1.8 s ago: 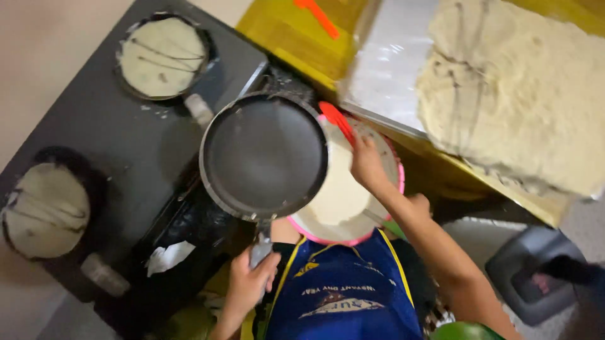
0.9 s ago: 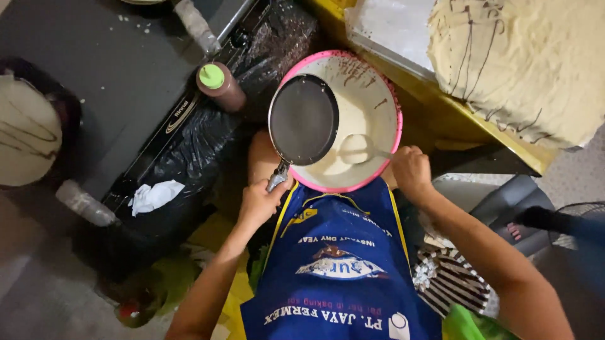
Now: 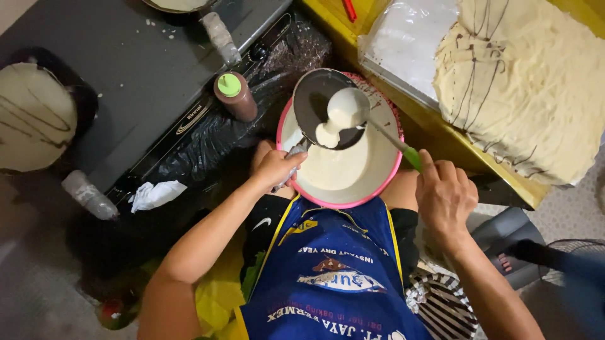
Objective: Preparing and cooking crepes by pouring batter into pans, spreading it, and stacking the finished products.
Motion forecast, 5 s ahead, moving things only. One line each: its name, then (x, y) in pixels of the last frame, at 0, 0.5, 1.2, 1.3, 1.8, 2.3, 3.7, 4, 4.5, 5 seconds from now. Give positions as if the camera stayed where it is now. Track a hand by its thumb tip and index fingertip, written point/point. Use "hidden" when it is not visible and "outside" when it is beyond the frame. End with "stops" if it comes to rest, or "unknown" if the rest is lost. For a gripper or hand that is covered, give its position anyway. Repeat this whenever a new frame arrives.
black frying pan with foil-wrapped handle: (329, 109) (331, 106) (356, 141) (361, 142) (373, 136) (367, 144) (296, 120) (77, 73) (6, 114) (27, 120)
black frying pan with foil-wrapped handle: (32, 117) (32, 117) (32, 117) (32, 117) (32, 117) (32, 117) outside outside (322, 64) (503, 19)
ladle with green handle: (380, 130) (382, 109) (391, 137) (390, 141) (416, 129) (401, 128) (374, 192) stops
left hand: (304, 155)/(296, 168) (316, 177)/(315, 188) (330, 173)/(315, 180) (331, 181)/(310, 191) (329, 192)/(315, 198) (320, 186)/(312, 199) (262, 186)/(262, 170) (143, 158)/(159, 168) (76, 193)/(72, 183) unknown
right hand: (427, 168)/(423, 150) (440, 159)/(432, 138) (421, 180)/(426, 162) (415, 182)/(421, 165) (436, 180)/(446, 160) (426, 173)/(434, 157) (49, 171)/(59, 183) (94, 77)/(89, 90) (381, 144)/(354, 128) (507, 96)/(527, 72)

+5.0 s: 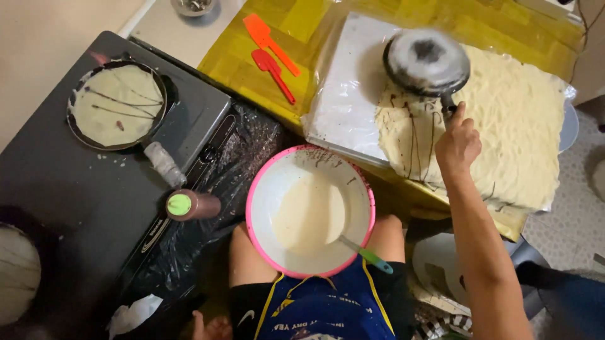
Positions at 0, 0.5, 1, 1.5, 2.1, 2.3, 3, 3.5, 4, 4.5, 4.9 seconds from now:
black frying pan with foil-wrapped handle: (426, 62) (424, 57) (401, 26) (141, 210) (217, 234) (271, 218) (285, 213) outside (282, 220) (284, 205) (283, 202)
ladle with green handle: (357, 249) (357, 249) (357, 249) (357, 249) (357, 249) (357, 249) (357, 249) (357, 249) (359, 237) (359, 228) (313, 232)
chocolate squeeze bottle with green cap: (193, 205) (193, 205) (193, 205) (233, 206) (285, 208) (305, 235) (345, 202) (183, 216) (189, 208) stops
right hand: (454, 128)/(465, 104) (459, 108)/(465, 84) (448, 84)/(446, 59) (248, 248)/(244, 237) (281, 230)/(296, 188) (317, 256)/(318, 212) (350, 220)/(379, 197) (197, 242)/(207, 191) (390, 221)/(391, 216) (417, 238)/(417, 223) (386, 239)/(377, 219)

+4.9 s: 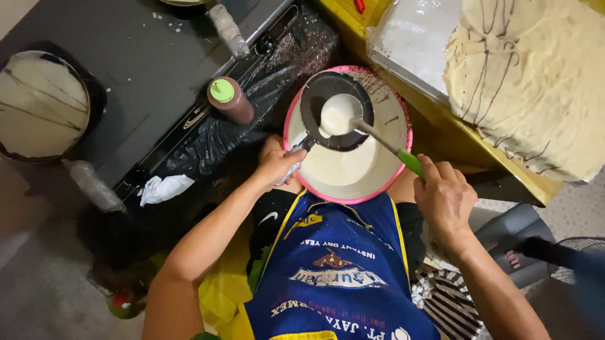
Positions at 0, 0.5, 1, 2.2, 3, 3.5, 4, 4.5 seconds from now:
black frying pan with foil-wrapped handle: (337, 111) (330, 105) (369, 102) (379, 125) (346, 123) (331, 122) outside outside
black frying pan with foil-wrapped handle: (184, 2) (184, 2) (184, 2) (184, 2) (184, 2) outside outside (530, 34)
ladle with green handle: (376, 137) (386, 108) (387, 131) (382, 136) (376, 184) (379, 188) stops
crepe with chocolate lines and a spot: outside outside outside outside outside outside outside (486, 47)
left hand: (305, 146)/(298, 161) (300, 160)/(305, 176) (338, 151)/(335, 168) (333, 181)/(328, 190) (291, 173)/(290, 164) (309, 178)/(306, 193) (226, 21)/(241, 38) (195, 29)/(231, 24)
right hand: (425, 177)/(423, 155) (432, 160)/(435, 131) (429, 179)/(431, 154) (417, 181)/(423, 165) (396, 203)/(398, 192) (228, 21)/(222, 42) (374, 23)/(355, 18) (493, 139)/(485, 127)

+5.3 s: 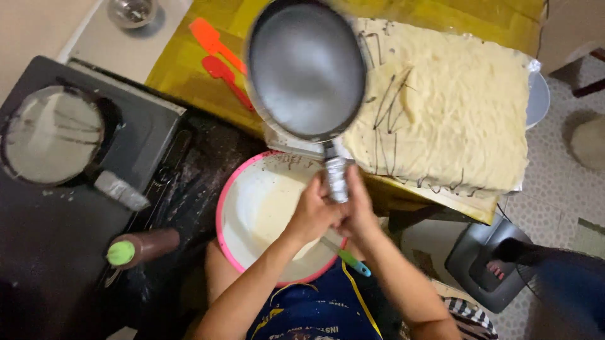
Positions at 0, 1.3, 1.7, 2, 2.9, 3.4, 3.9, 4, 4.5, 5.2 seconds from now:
black frying pan with foil-wrapped handle: (306, 69) (360, 6) outside outside outside (91, 285) (291, 207) (296, 205) (268, 196) (160, 222)
chocolate squeeze bottle with green cap: (142, 247) (142, 247) (142, 247) (142, 247) (142, 247) (180, 218) (306, 203) (308, 224) (304, 207) (192, 235)
crepe with chocolate lines and a spot: (388, 99) (370, 92) (376, 82) (376, 72) (368, 47) stops
left hand: (353, 196)/(334, 173) (375, 89)/(365, 73) (364, 88)/(359, 67) (353, 55)/(353, 33) (94, 301)/(88, 300) outside (283, 276)/(278, 280) (285, 276)/(280, 280) (261, 274)/(260, 281) (196, 332)/(195, 325)
right hand: (364, 157)/(349, 165) (407, 96)/(409, 69) (387, 104)/(382, 91) (399, 68)/(397, 53) (249, 227)/(232, 183) (189, 228)/(193, 190) (329, 218)/(327, 182) (328, 238)/(331, 204) (307, 224)/(333, 185) (277, 230)/(277, 218)

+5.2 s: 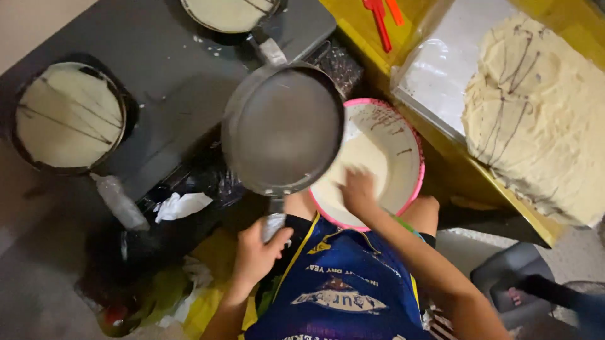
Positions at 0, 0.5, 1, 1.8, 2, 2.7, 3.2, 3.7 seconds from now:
black frying pan with foil-wrapped handle: (284, 129) (348, 145) (357, 150) (358, 141) (374, 131) (381, 161) (399, 170) (376, 163)
ladle with green handle: (402, 223) (404, 194) (421, 193) (418, 152) (425, 175) (425, 164) (436, 163) (391, 213)
chocolate squeeze bottle with green cap: (320, 148) (250, 135) stops
left hand: (288, 235)/(283, 230) (325, 204)/(303, 212) (328, 190)/(312, 196) (333, 198)/(334, 212) (355, 207)/(353, 213) (347, 207)/(331, 210) (353, 215)/(342, 222) (318, 206)/(307, 201)
right hand: (344, 191)/(348, 181) (431, 215)/(432, 212) (467, 234)/(464, 214) (464, 205)/(466, 180) (478, 230)/(476, 204) (446, 216)/(453, 199) (457, 221)/(467, 202) (412, 238)/(411, 225)

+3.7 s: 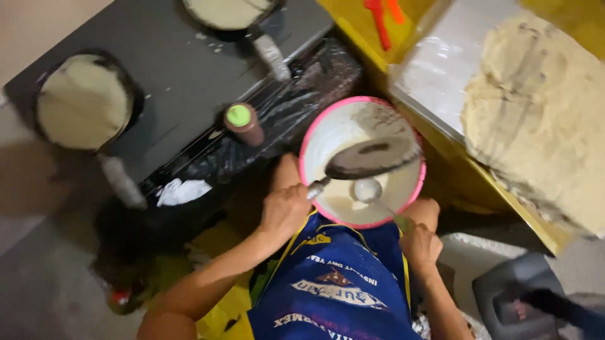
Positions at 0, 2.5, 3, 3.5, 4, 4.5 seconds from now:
black frying pan with foil-wrapped handle: (83, 102) (533, 70) (458, 14) (107, 156) (305, 144) (389, 173)
black frying pan with foil-wrapped handle: (372, 158) (89, 105) stops
ladle with green handle: (388, 210) (396, 220) stops
chocolate squeeze bottle with green cap: (244, 124) (244, 124) (244, 124) (244, 124) (389, 138) (412, 202)
left hand: (312, 198)/(301, 194) (171, 181)/(158, 177) (359, 181)/(349, 152) (198, 238)/(196, 239) (293, 222)/(290, 232) (355, 221)/(342, 232)
right hand: (408, 236)/(408, 223) (528, 146)/(551, 125) (439, 134)/(441, 146) (253, 163)/(271, 120) (376, 170)/(400, 135) (420, 219)/(427, 189)

